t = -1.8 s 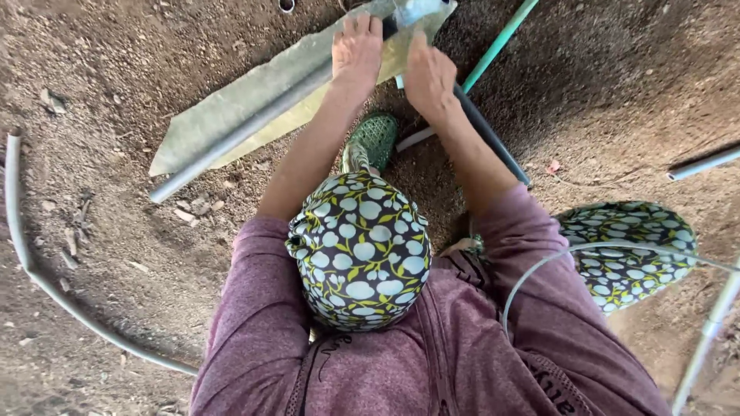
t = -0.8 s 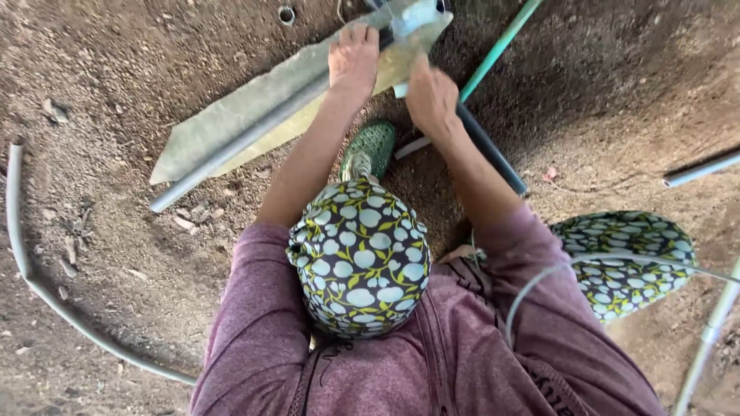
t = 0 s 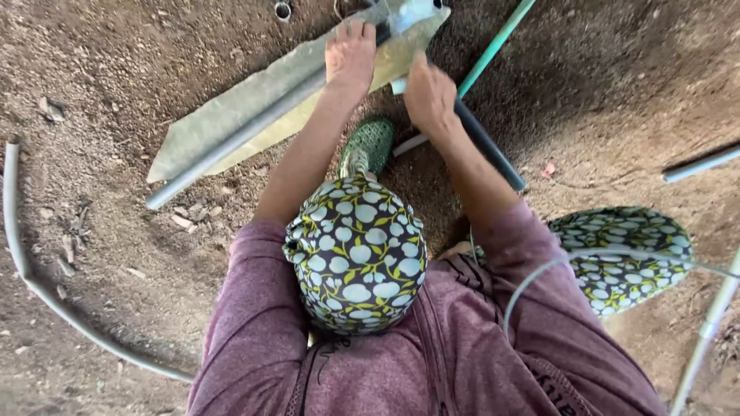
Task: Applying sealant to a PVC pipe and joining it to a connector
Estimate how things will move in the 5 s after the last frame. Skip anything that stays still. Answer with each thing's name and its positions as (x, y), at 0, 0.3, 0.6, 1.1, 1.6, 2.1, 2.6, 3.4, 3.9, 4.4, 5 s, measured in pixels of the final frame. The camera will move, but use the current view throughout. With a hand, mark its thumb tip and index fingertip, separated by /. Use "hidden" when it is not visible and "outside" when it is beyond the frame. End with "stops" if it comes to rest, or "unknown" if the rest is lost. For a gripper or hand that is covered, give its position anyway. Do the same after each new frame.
right hand: (417, 74)/(419, 76) (417, 69)/(417, 69) (418, 73)/(419, 81) (418, 76)/(422, 77) (419, 70)/(423, 72) (422, 64)/(422, 69) (426, 71)/(428, 75) (424, 60)/(425, 61) (423, 68)/(428, 71) (424, 75)/(430, 79) (429, 73)/(431, 76)

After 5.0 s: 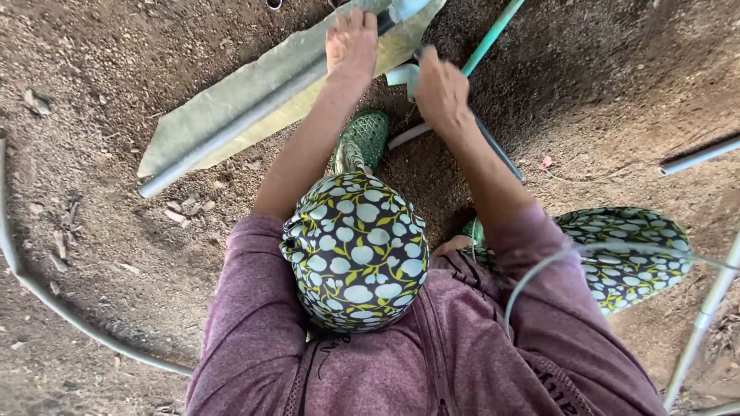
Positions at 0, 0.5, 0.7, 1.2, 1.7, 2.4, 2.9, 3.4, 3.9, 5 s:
thin hacksaw blade: (412, 32) (405, 13) (409, 29) (408, 39) (405, 39) (400, 17) (405, 33) (409, 37) (419, 19) (410, 34)
right hand: (425, 64)/(427, 67) (416, 50)/(419, 49) (417, 58)/(423, 63) (426, 75)/(427, 78) (414, 70)/(424, 76) (415, 55)/(417, 54) (420, 65)/(423, 70) (420, 68)/(425, 74) (426, 55)/(434, 63) (428, 69)/(434, 79)

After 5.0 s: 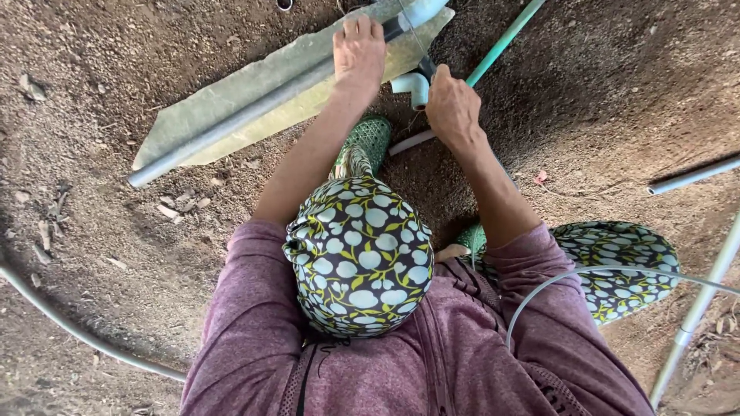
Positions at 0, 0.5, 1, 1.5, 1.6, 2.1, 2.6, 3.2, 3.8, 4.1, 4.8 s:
thin hacksaw blade: (419, 42) (410, 27) (409, 18) (411, 27) (413, 36) (415, 37) (416, 31) (411, 19) (417, 40) (409, 21) (417, 38)
right hand: (434, 77)/(439, 87) (424, 55)/(424, 58) (420, 50)/(422, 46) (424, 61)/(426, 55) (427, 68)/(428, 68) (429, 68)/(432, 73) (430, 58)/(431, 63) (425, 50)/(425, 50) (426, 67)/(433, 66) (423, 49)/(426, 49) (433, 73)/(440, 83)

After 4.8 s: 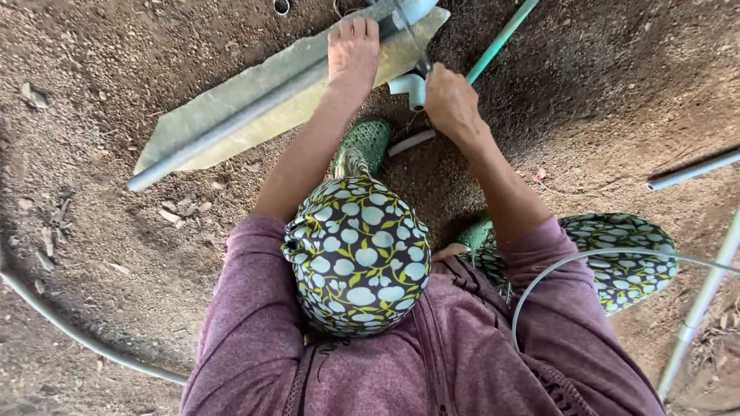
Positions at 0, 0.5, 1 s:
right hand: (428, 70)/(435, 79) (422, 54)/(428, 63) (418, 48)/(422, 50)

